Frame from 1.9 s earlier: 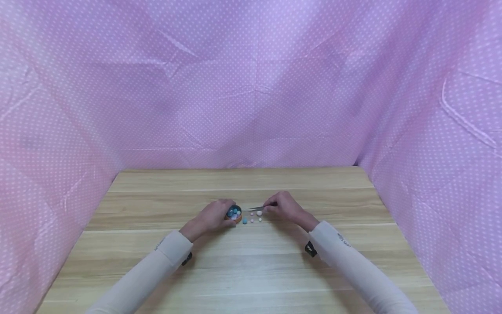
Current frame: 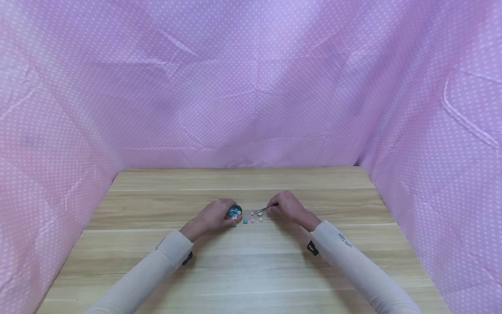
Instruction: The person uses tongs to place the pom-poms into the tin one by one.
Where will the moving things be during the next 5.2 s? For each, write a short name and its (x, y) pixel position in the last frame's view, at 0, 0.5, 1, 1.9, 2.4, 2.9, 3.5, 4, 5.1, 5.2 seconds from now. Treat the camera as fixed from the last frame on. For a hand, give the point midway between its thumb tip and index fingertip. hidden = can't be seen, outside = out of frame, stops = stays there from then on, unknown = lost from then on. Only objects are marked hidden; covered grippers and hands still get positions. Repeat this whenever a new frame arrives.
metal tweezers: (264, 208) (264, 208) (261, 206) (258, 204) (255, 205) (254, 208) (253, 208) (254, 208) (262, 205) (264, 205)
small pink pom-pom: (253, 214) (250, 212) (248, 210) (243, 208) (239, 210) (238, 213) stops
right hand: (267, 210) (266, 210) (265, 208) (260, 207) (257, 208) (254, 210) (254, 211) (254, 211) (264, 208) (265, 209)

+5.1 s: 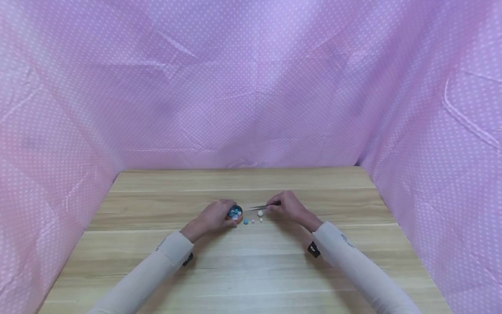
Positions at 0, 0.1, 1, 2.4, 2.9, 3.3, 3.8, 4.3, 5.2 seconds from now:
metal tweezers: (263, 207) (265, 207) (273, 207) (276, 210) (276, 211) (276, 212) (274, 212) (272, 212) (269, 212)
right hand: (265, 210) (266, 210) (274, 211) (278, 213) (278, 215) (277, 215) (276, 217) (274, 216) (270, 216)

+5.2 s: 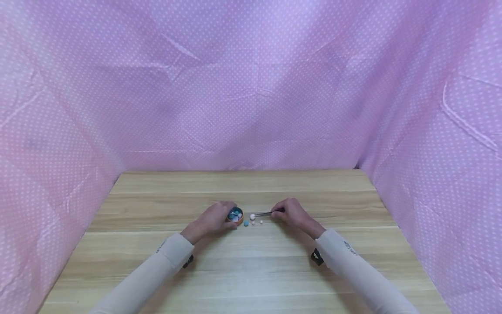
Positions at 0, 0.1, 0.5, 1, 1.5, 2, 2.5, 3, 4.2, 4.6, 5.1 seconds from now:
metal tweezers: (269, 213) (269, 213) (268, 210) (264, 208) (260, 210) (258, 211) (257, 212) (257, 212) (262, 212) (263, 215) (262, 217)
large white pom-pom: (253, 216) (253, 216) (250, 213) (246, 210) (242, 212) (240, 214) stops
right hand: (270, 216) (270, 216) (268, 213) (264, 212) (261, 213) (258, 215) (258, 215) (256, 216) (262, 216) (263, 218) (262, 221)

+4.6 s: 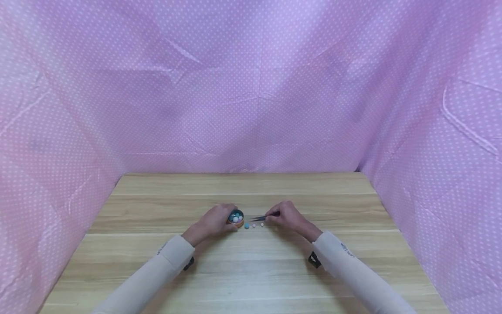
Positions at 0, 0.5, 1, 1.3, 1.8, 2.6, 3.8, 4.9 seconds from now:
teal pom-pom: (246, 226) (246, 226) (246, 226) (247, 225) (247, 221) (243, 215) (239, 216) hidden

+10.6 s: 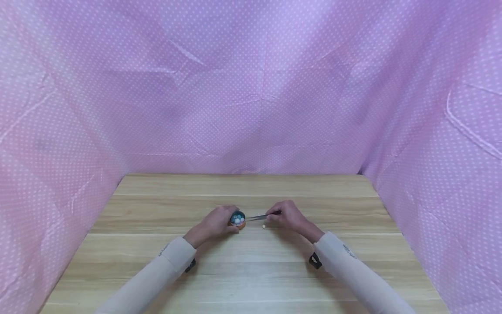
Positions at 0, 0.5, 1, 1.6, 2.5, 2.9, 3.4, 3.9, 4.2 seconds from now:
metal tweezers: (264, 215) (273, 218) (276, 218) stops
right hand: (265, 219) (273, 220) (275, 222) stops

